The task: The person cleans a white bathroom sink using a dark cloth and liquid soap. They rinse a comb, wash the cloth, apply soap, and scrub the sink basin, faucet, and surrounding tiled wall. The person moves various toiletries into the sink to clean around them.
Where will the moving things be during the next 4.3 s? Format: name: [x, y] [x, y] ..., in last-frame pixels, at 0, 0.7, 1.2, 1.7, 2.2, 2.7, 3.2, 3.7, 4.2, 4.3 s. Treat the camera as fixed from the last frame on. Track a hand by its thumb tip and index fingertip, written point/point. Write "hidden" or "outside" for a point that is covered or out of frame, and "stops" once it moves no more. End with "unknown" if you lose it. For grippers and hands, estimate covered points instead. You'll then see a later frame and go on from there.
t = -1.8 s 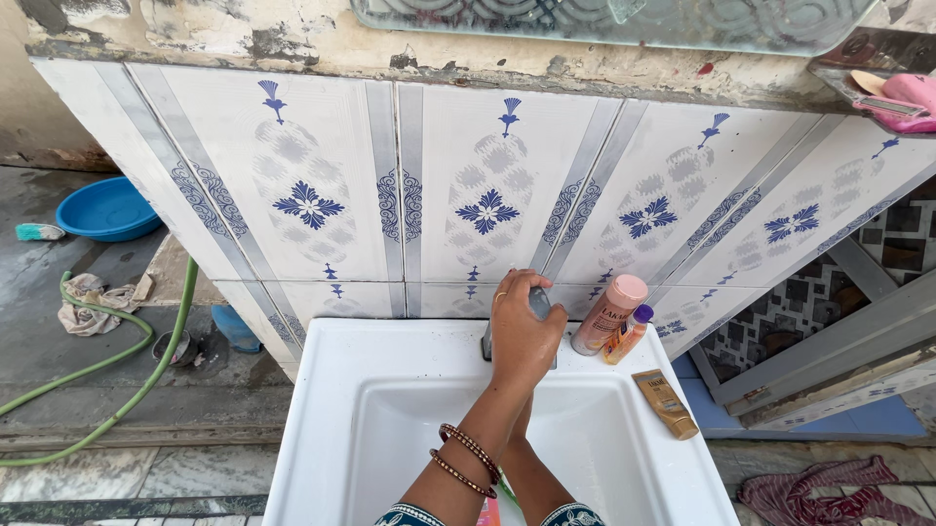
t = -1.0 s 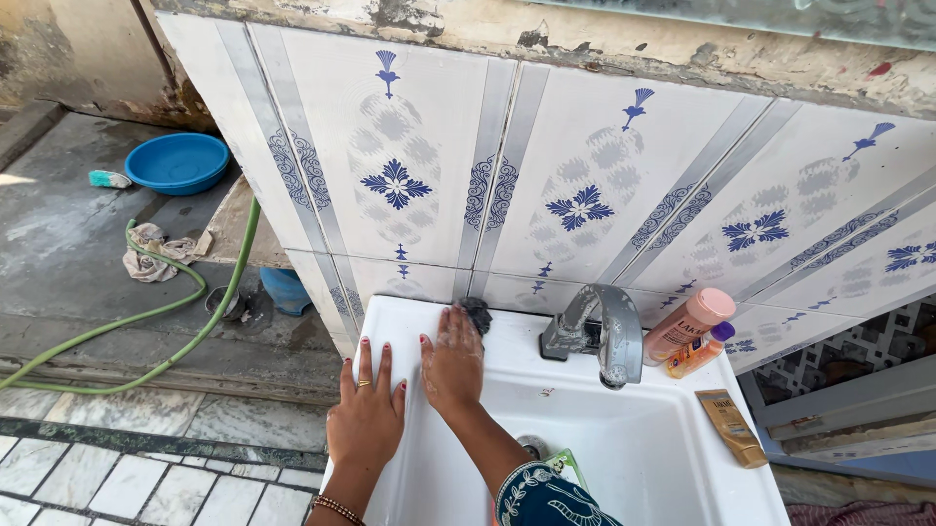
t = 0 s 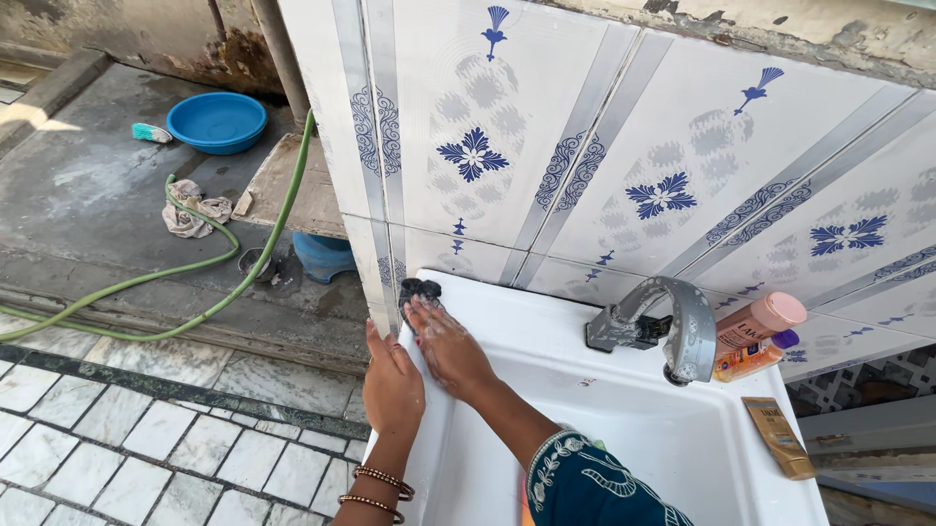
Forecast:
dark scrubbing cloth: [418, 295] [387, 384] [424, 288] [465, 314] [454, 431] [438, 525] [432, 393] [425, 295] [554, 308] [447, 301]
left hand: [396, 349]/[370, 325] [340, 380]/[341, 366] [391, 407]/[382, 410] [399, 419]/[378, 420] [403, 412]/[382, 422] [402, 411]/[380, 421] [392, 403]/[382, 422] [418, 417]/[374, 392] [442, 408]/[425, 359] [443, 403]/[427, 355]
right hand: [422, 338]/[409, 305] [385, 443]/[374, 409] [411, 327]/[412, 287] [452, 354]/[456, 314] [458, 438]/[456, 410] [442, 522]/[427, 504] [436, 419]/[425, 396] [421, 327]/[421, 289] [528, 327]/[544, 302] [452, 328]/[457, 296]

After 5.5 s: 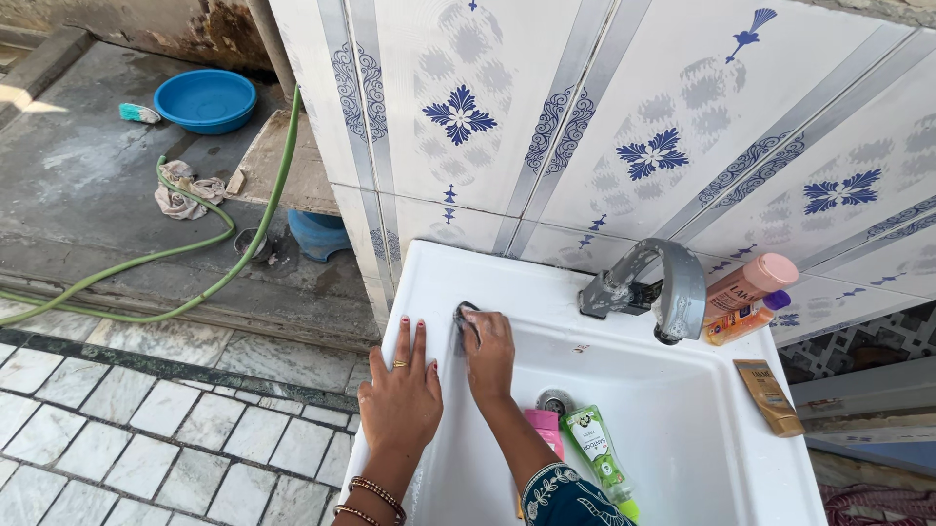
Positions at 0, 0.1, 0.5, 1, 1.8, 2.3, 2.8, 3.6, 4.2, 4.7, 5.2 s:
dark scrubbing cloth: [464, 319] [460, 333] [458, 336] [388, 500] [438, 519] outside outside outside outside outside outside
left hand: [433, 369]/[418, 326] [429, 370]/[418, 326] [429, 372]/[421, 326] [371, 403]/[376, 385] [311, 401]/[332, 381] [328, 481]/[354, 451] outside/[415, 500] outside outside outside outside
right hand: [471, 327]/[470, 313] [458, 345]/[458, 329] [466, 339]/[466, 332] [388, 494]/[374, 487] outside/[328, 475] outside outside outside outside outside outside

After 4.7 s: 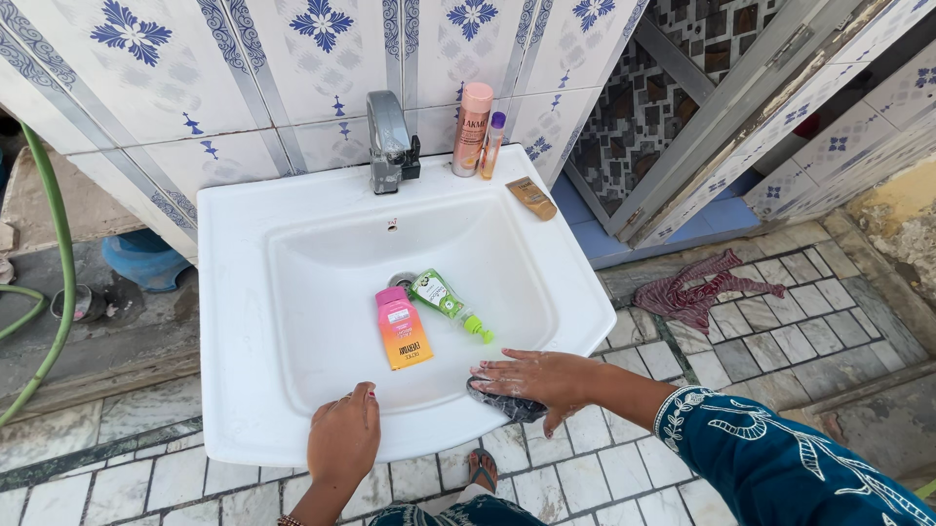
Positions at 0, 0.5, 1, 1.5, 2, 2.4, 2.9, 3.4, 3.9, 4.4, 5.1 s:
dark scrubbing cloth: [507, 400] [363, 453] [533, 386] [348, 452] [410, 434] [529, 392] [545, 252] [570, 295] [511, 206] [521, 230] [502, 205]
gold cosmetic tube: [532, 199] [532, 199] [532, 199] [532, 199] [532, 199] [532, 199] [531, 195] [492, 220] [449, 262] [419, 273] [419, 273]
peach-pink Lakme bottle: [471, 129] [471, 129] [471, 129] [471, 129] [471, 129] [471, 129] [471, 129] [471, 129] [471, 129] [487, 101] [448, 207]
small orange bottle with purple cap: [491, 146] [491, 146] [491, 146] [491, 146] [491, 146] [491, 146] [491, 146] [491, 146] [491, 146] [498, 141] [464, 249]
left hand: [369, 397]/[369, 391] [340, 394]/[352, 377] [314, 419]/[316, 403] [270, 382]/[291, 364] [351, 413]/[352, 410] [416, 404]/[412, 392] [533, 242]/[545, 209] [497, 243]/[510, 218] [454, 250]/[431, 224] [526, 140]/[496, 87] [488, 217]/[425, 182]
right hand: [556, 440]/[479, 386] [368, 485]/[364, 413] [546, 418]/[515, 360] [357, 492]/[351, 416] [411, 468]/[389, 400] [536, 380]/[527, 335] [547, 245]/[561, 211] [589, 292]/[566, 263] [514, 196]/[521, 168] [527, 234]/[540, 201] [505, 213]/[504, 176]

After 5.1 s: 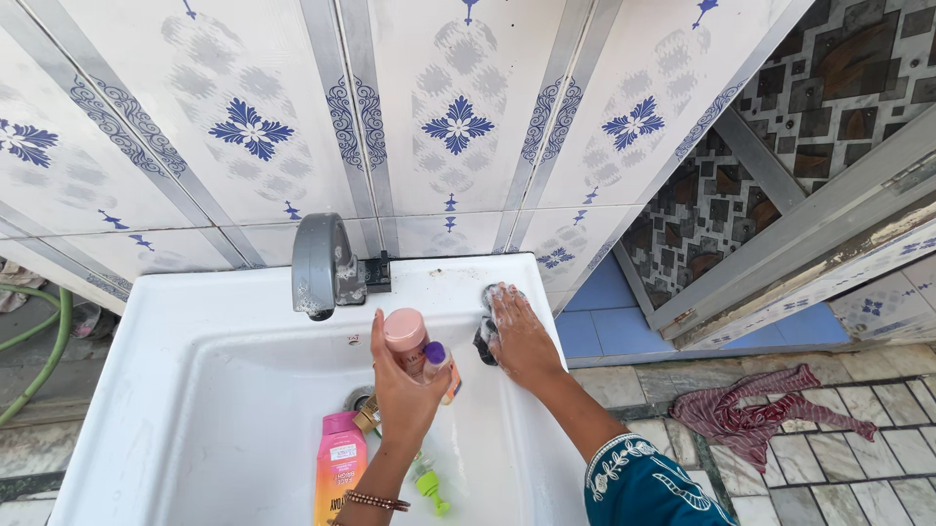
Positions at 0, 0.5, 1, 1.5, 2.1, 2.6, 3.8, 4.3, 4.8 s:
dark scrubbing cloth: [488, 329] [465, 282] [500, 300] [417, 295] [511, 373] [396, 283] [539, 70] [636, 107] [645, 143]
peach-pink Lakme bottle: [407, 342] [328, 449] stops
small orange bottle with purple cap: [440, 368] [355, 379] stops
left hand: [453, 366]/[376, 314] [332, 390]/[273, 375] [311, 353]/[314, 312] [311, 360]/[316, 312] [306, 360]/[314, 293] [320, 363]/[316, 294] [123, 200]/[142, 157] [183, 39]/outside [216, 68]/outside
right hand: [492, 340]/[497, 292] [471, 287]/[500, 260] [502, 301]/[506, 270] [430, 300]/[423, 269] [506, 380]/[541, 341] [373, 339]/[381, 297] [524, 52]/[587, 42] [589, 83]/[635, 103] [623, 116]/[663, 157]

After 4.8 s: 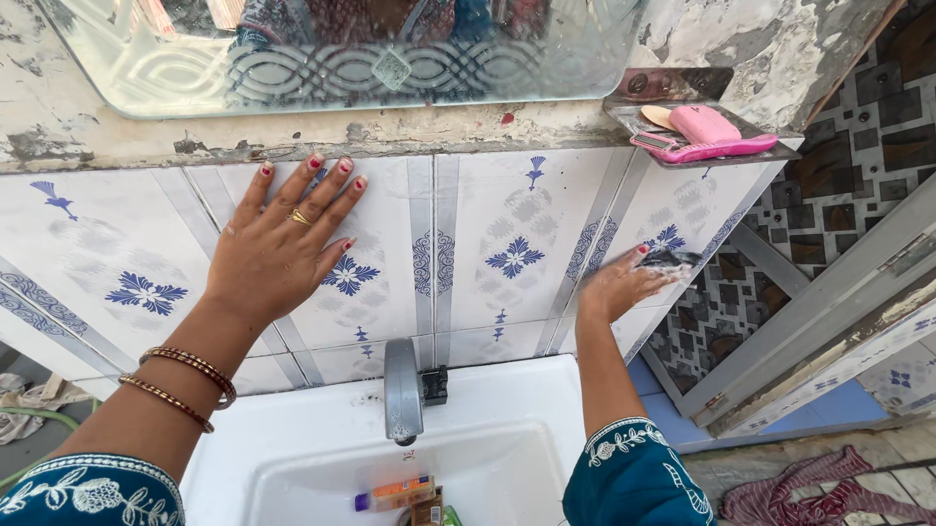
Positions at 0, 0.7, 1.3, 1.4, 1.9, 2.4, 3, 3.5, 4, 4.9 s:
dark scrubbing cloth: [667, 262] [583, 313] [447, 338] [459, 368] [454, 361] [467, 362] [461, 374] [480, 383] [456, 413] [466, 394]
left hand: [350, 243]/[360, 184] [432, 368]/[439, 331] [421, 366]/[436, 338] [423, 368]/[436, 340] [428, 364]/[438, 338] [426, 367]/[436, 339] [427, 367]/[441, 346] stops
right hand: [646, 243]/[683, 270] [555, 311]/[594, 320] [463, 358]/[444, 336] [484, 377]/[457, 364] [481, 370]/[459, 358] [489, 383]/[466, 364] [465, 391]/[459, 384] [497, 404]/[487, 386] [456, 440]/[447, 413] [438, 430]/[451, 396]

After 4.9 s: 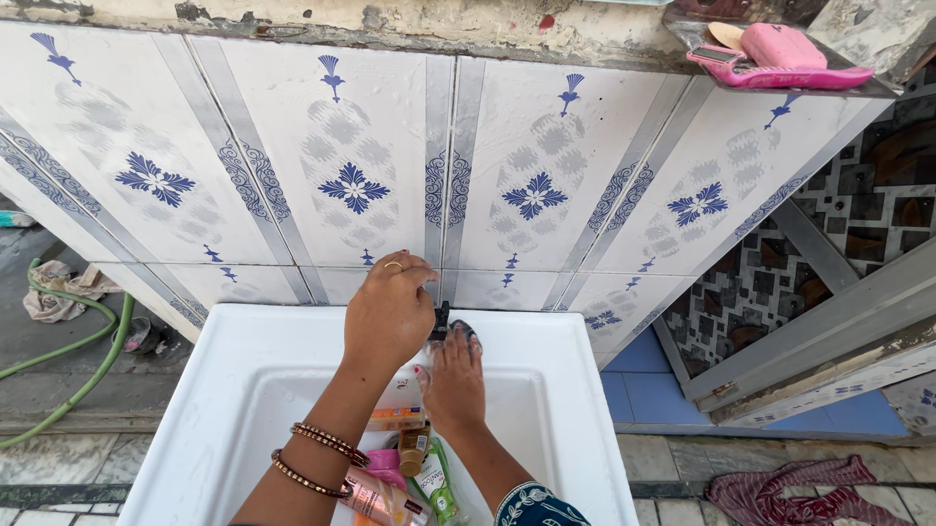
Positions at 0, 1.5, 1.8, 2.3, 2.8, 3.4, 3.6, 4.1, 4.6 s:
dark scrubbing cloth: [459, 333] [358, 323] [364, 316] [354, 324] [220, 386] [158, 197] [340, 182] [199, 281] [142, 292]
left hand: [413, 291]/[433, 284] [243, 401]/[239, 357] [240, 396]/[238, 352] [217, 406]/[216, 365] [207, 400]/[189, 357] [246, 406]/[234, 365] [244, 405]/[232, 365] [226, 400]/[207, 359] [209, 395]/[182, 358]
right hand: [426, 363]/[444, 333] [357, 350]/[363, 330] [342, 328]/[369, 307] [324, 336]/[353, 313] [223, 409]/[211, 386] [156, 238]/[136, 197] [310, 198]/[355, 177] [231, 300]/[192, 277] [173, 310]/[133, 294]

